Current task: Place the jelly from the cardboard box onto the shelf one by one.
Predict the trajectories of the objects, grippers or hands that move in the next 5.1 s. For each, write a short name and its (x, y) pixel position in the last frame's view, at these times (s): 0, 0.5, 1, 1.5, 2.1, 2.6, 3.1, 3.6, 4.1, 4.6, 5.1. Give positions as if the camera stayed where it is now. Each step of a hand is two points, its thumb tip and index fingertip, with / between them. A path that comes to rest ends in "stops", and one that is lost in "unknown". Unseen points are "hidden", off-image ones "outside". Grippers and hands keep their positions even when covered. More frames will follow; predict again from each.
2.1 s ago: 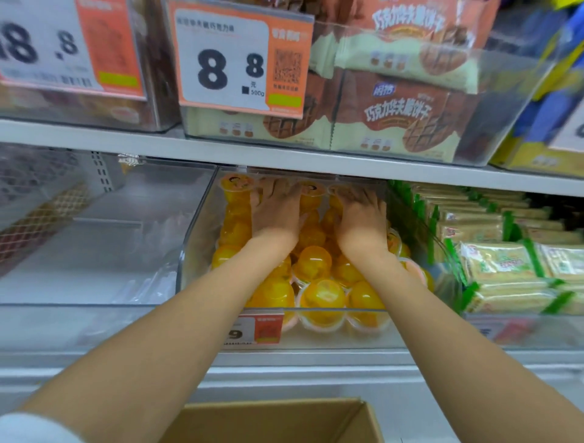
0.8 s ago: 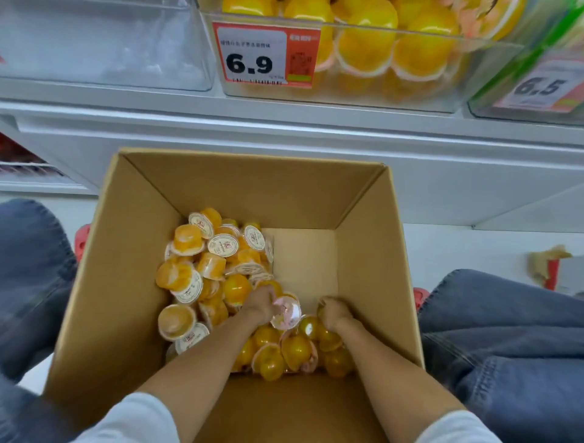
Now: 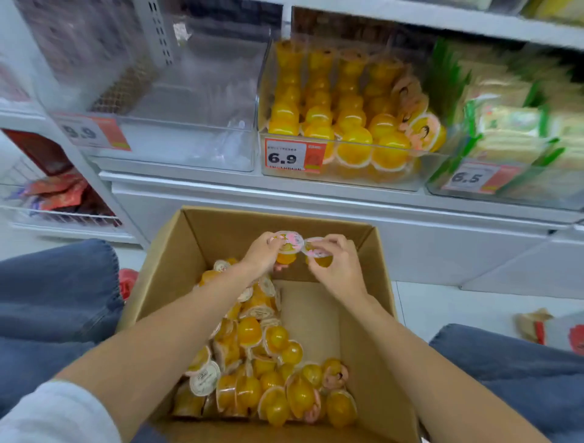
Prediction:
yellow jelly cup with pink lid: (287, 247) (291, 90) (290, 65) (287, 63) (290, 73) stops
yellow jelly cup with pink lid: (318, 251) (333, 114) (324, 83) (323, 78) stops
yellow jelly cup with pink lid: hidden hidden hidden hidden hidden hidden (276, 334) (278, 340) (302, 288) (324, 220) (279, 292)
yellow jelly cup with pink lid: hidden hidden hidden hidden hidden hidden (293, 348) (292, 346) (316, 274) (330, 188) (297, 288)
left hand: (280, 241)/(285, 242) (307, 117)/(284, 73) (297, 70)/(288, 59) (289, 73)/(295, 75) (275, 76)/(271, 59) (294, 123)/(295, 122) (267, 307)/(270, 307) (272, 348)/(277, 322) (305, 289)/(301, 284) (330, 211)/(334, 213) (285, 283)/(284, 294)
right hand: (310, 261)/(308, 246) (323, 124)/(325, 105) (315, 86)/(316, 70) (328, 92)/(326, 63) (327, 91)/(324, 63) (331, 125)/(327, 121) (329, 316)/(320, 314) (286, 365)/(292, 344) (318, 279)/(321, 277) (347, 196)/(342, 200) (313, 286)/(311, 284)

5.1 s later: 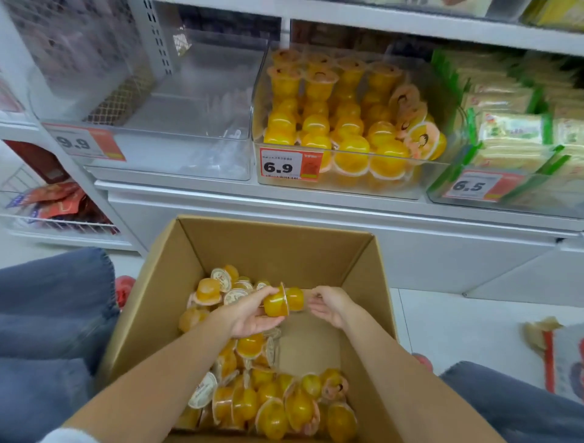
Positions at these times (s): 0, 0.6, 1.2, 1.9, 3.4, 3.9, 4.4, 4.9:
yellow jelly cup with pink lid: (276, 302) (263, 298) (291, 263) (359, 88) (353, 85) stops
yellow jelly cup with pink lid: (295, 299) (291, 338) (327, 260) (394, 85) (389, 90) stops
yellow jelly cup with pink lid: hidden hidden hidden hidden hidden hidden (291, 375) (298, 263)
yellow jelly cup with pink lid: hidden hidden hidden hidden (335, 387) (331, 377) (330, 363) (328, 255)
left hand: (282, 293)/(282, 304) (267, 295)/(261, 300) (298, 264)/(287, 252) (371, 96)/(357, 77) (283, 329)/(283, 329) (294, 385)/(287, 378) (274, 366)/(279, 373) (283, 250)/(293, 255)
right hand: (311, 296)/(310, 294) (281, 340)/(293, 322) (314, 271)/(324, 251) (381, 100)/(403, 85) (327, 329)/(320, 320) (315, 392)/(321, 384) (324, 369)/(332, 354) (336, 244)/(333, 253)

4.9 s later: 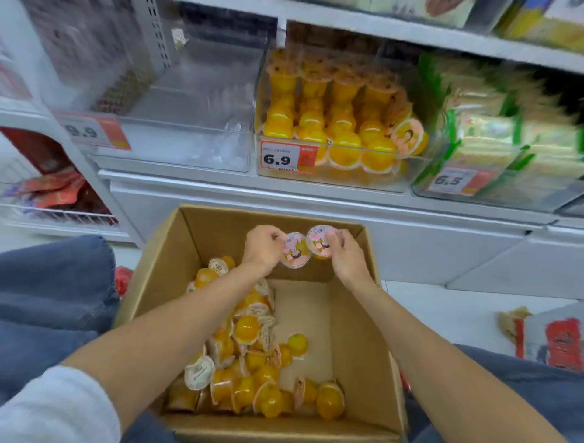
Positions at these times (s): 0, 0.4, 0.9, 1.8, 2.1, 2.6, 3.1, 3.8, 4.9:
yellow jelly cup with pink lid: (294, 250) (287, 121) (285, 98) (283, 93) stops
yellow jelly cup with pink lid: (322, 241) (338, 122) (314, 101) stops
yellow jelly cup with pink lid: hidden hidden hidden hidden hidden (283, 357) (285, 352) (287, 353) (378, 96)
yellow jelly cup with pink lid: (297, 344) (297, 344) (297, 344) (297, 344) (297, 344) (297, 344) (297, 341) (306, 345) (410, 102)
left hand: (280, 238)/(289, 243) (261, 106)/(270, 114) (269, 79)/(266, 77) (293, 93)/(282, 84) (289, 98)/(276, 83) (292, 239)/(286, 242) (269, 363)/(287, 348) (288, 355)/(282, 344) (367, 86)/(371, 67)
right hand: (329, 233)/(327, 242) (354, 112)/(348, 120) (328, 89)/(335, 98) (318, 109)/(327, 92) (320, 112)/(329, 89) (322, 233)/(317, 229) (302, 362)/(292, 332) (301, 349)/(303, 331) (396, 112)/(410, 99)

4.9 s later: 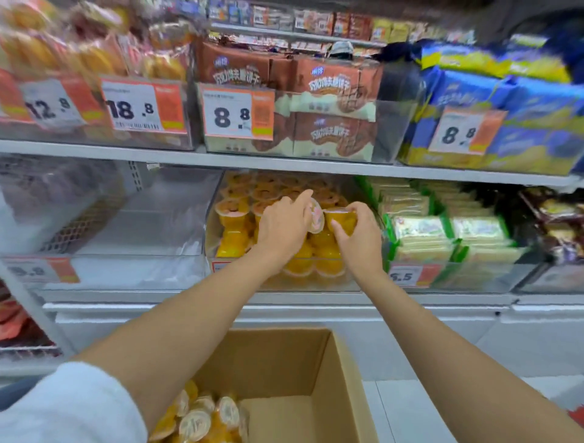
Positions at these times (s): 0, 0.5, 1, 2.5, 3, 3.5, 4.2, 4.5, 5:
yellow jelly cup with pink lid: (313, 216) (303, 212) (300, 213) hidden hidden (299, 212) stops
yellow jelly cup with pink lid: (340, 220) (327, 217) (327, 215) hidden hidden (331, 215) stops
yellow jelly cup with pink lid: hidden hidden hidden outside outside (240, 392) (232, 236) (231, 233) (228, 230)
yellow jelly cup with pink lid: outside outside outside outside outside (275, 386) (261, 237) stops
left hand: (305, 205)/(308, 188) (302, 203)/(294, 206) (311, 217)/(305, 198) outside outside (240, 390)/(244, 376) (225, 252)/(242, 223) (236, 243)/(241, 220) (249, 306)/(250, 302)
right hand: (335, 223)/(346, 212) (323, 227)/(332, 218) (335, 227)/(332, 219) outside outside (268, 394)/(277, 374) (258, 238)/(269, 224) (260, 241)/(274, 217) (274, 304)/(271, 289)

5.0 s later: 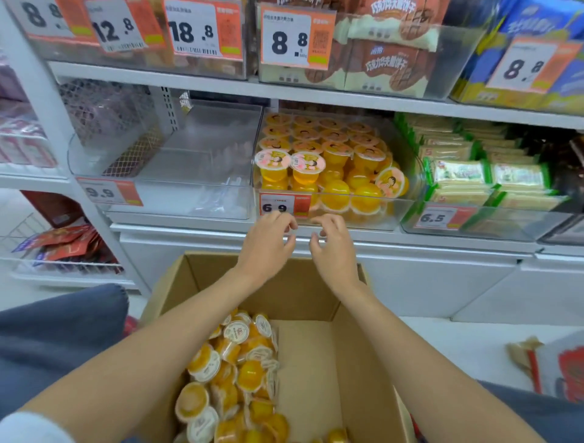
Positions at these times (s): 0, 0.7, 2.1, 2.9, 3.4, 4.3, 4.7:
yellow jelly cup with pink lid: hidden (281, 432) (305, 250) (349, 173) (346, 171) stops
yellow jelly cup with pink lid: hidden (334, 439) (340, 255) (379, 173) stops
left hand: (294, 233)/(294, 229) (280, 441)/(286, 421) (321, 262)/(310, 248) (365, 175)/(337, 159) (351, 176)/(343, 157) (252, 282)/(249, 281) (220, 326)/(215, 325)
right hand: (315, 233)/(312, 220) outside (342, 243)/(338, 248) (370, 175)/(384, 160) (369, 180)/(377, 161) (291, 287)/(285, 275) (254, 331)/(254, 314)

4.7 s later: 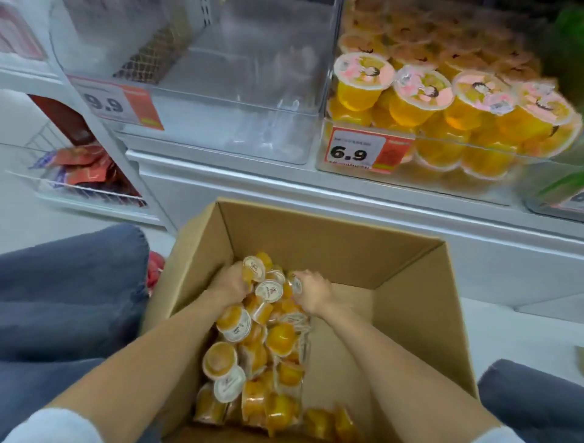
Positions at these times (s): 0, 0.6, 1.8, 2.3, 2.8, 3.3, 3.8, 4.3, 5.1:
orange jelly cup with white lid: (245, 273) (252, 269) (183, 56) (187, 54) (183, 48) (181, 42) stops
orange jelly cup with white lid: (295, 285) (275, 276) (213, 52) (210, 46) (210, 47) (214, 50) stops
orange jelly cup with white lid: hidden hidden hidden hidden hidden hidden (260, 283) (271, 286) (264, 206)
orange jelly cup with white lid: hidden hidden hidden hidden hidden hidden hidden (296, 284) (301, 199)
left hand: (254, 284)/(247, 280) (261, 278)/(244, 267) (177, 43)/(172, 45) (178, 63)/(180, 28) (191, 66)/(181, 32) (185, 48)/(179, 48) (258, 260)/(258, 258) (272, 307)/(272, 275) (260, 190)/(259, 188)
right hand: (291, 295)/(291, 274) (274, 285)/(280, 271) (187, 44)/(221, 43) (216, 75)/(213, 49) (221, 68)/(211, 47) (223, 57)/(212, 51) (291, 272)/(289, 263) (280, 288)/(293, 290) (285, 220)/(307, 179)

